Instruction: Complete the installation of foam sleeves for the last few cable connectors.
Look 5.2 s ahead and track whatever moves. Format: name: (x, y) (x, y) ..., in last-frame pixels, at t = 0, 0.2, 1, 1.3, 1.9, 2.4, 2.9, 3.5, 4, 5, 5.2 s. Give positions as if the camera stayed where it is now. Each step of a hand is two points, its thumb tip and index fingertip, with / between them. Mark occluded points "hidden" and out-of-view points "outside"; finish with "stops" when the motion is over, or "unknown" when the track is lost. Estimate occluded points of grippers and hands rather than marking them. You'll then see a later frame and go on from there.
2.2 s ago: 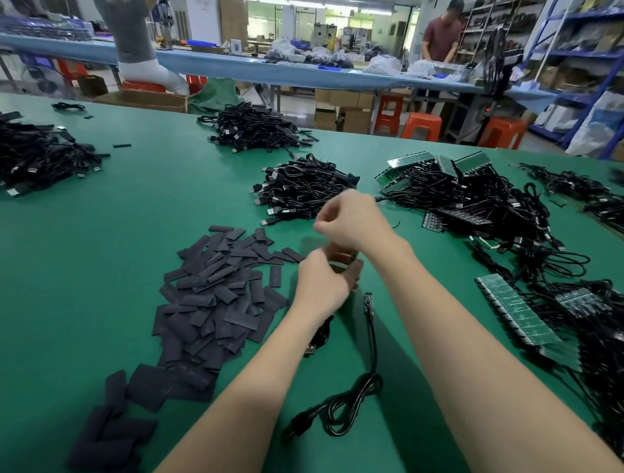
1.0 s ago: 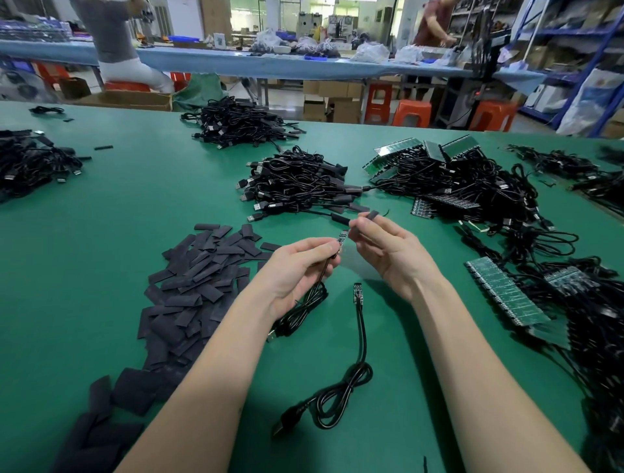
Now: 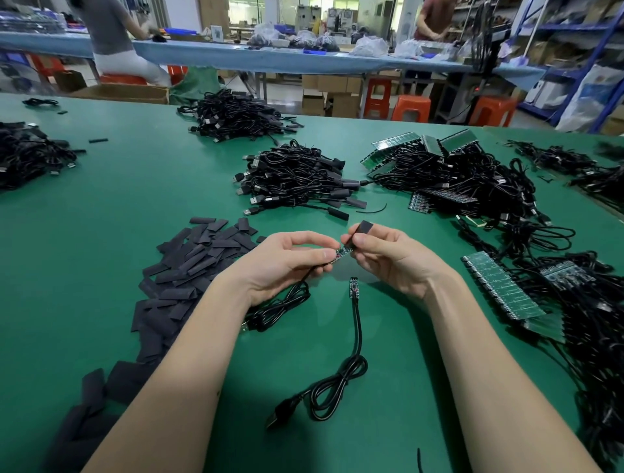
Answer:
black USB cable: (285, 300) (283, 299) (280, 294) (287, 288) (298, 283) (305, 286) (311, 288) (289, 258) (292, 185) hidden hidden
black USB cable: (347, 371) (347, 371) (347, 371) (347, 371) (347, 371) (347, 371) (347, 371) (347, 371) (346, 368) (347, 344) (346, 344)
dark gray foam sleeve: (360, 232) (361, 233) (357, 238) (353, 230) (356, 230) (351, 231) (344, 229) (345, 200) hidden hidden hidden
left hand: (334, 257)/(339, 248) (331, 255)/(329, 241) (328, 258)/(323, 245) (334, 241)/(327, 236) (338, 251)/(337, 241) (340, 249)/(336, 242) (339, 244)/(337, 239) (331, 202)/(329, 204) (311, 176)/(316, 169) (352, 263)/(355, 254) unknown
right hand: (353, 238)/(349, 231) (359, 243)/(350, 232) (347, 255)/(344, 238) (340, 244)/(342, 230) (351, 237)/(346, 227) (344, 236)/(342, 224) (342, 227)/(341, 210) (345, 272)/(363, 273) (338, 289)/(352, 273) (349, 228)/(348, 231) (277, 248)/(279, 243)

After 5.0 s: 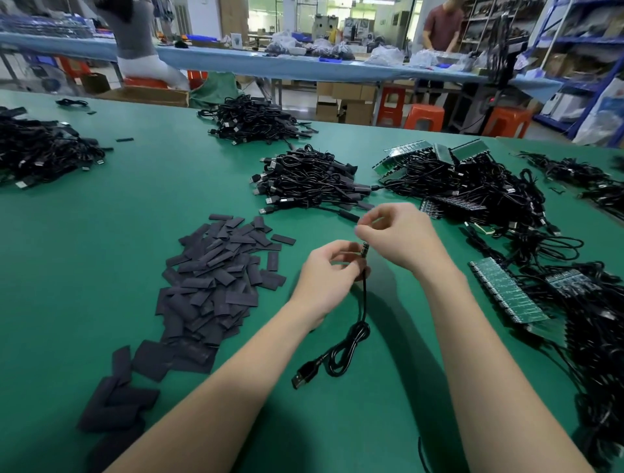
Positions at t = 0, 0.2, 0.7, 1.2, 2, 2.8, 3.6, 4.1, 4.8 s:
black USB cable: (354, 336) (353, 336) (352, 335) (351, 334) (347, 331) (325, 336) (312, 324) (314, 310) (313, 306)
dark gray foam sleeve: hidden hidden (268, 274) (285, 235) (388, 223) (392, 239) (380, 236) (379, 235) (362, 234)
right hand: (360, 229)/(359, 232) (291, 245)/(292, 241) (267, 278)/(270, 259) (279, 234)/(283, 234) (377, 232)/(377, 220) (385, 256)/(381, 238) (371, 252)/(370, 241) (371, 242)/(368, 234) (365, 231)/(362, 218)

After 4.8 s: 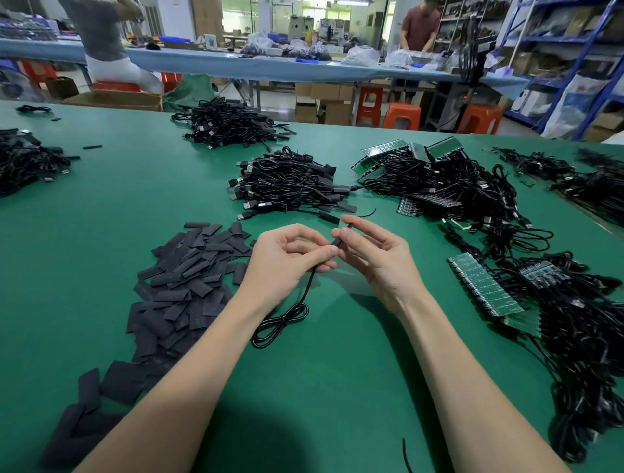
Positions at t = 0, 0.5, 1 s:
black USB cable: (292, 315) (293, 295) (287, 193)
dark gray foam sleeve: (340, 237) (348, 232) (330, 198)
left hand: (335, 252)/(327, 248) (332, 247)/(329, 250) (316, 205)/(316, 191)
right hand: (343, 234)/(340, 220) (354, 221)/(356, 211) (358, 225)/(352, 228)

